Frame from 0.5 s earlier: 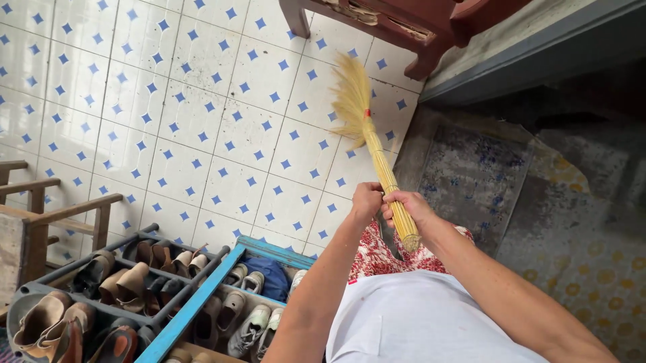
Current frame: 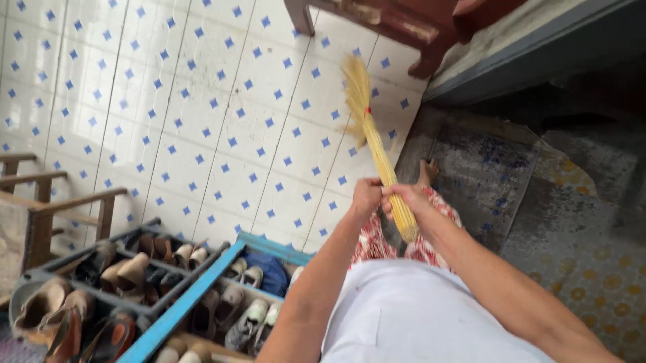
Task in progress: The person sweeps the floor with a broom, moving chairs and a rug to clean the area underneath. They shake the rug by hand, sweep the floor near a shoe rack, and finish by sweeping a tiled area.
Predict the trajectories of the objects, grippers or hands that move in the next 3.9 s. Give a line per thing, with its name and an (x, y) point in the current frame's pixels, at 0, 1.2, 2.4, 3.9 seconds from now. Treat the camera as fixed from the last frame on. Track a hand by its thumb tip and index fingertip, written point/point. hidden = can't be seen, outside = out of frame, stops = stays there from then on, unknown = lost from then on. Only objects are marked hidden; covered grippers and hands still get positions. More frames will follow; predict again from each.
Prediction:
yellow straw broom: (373, 141) (319, 134) (354, 121) (384, 136)
left hand: (384, 189)/(388, 184) (353, 190)/(355, 182) (365, 191)/(371, 180) (372, 189)/(379, 181)
right hand: (387, 191)/(383, 194) (356, 185)/(356, 189) (376, 158)/(376, 160) (398, 189)/(399, 191)

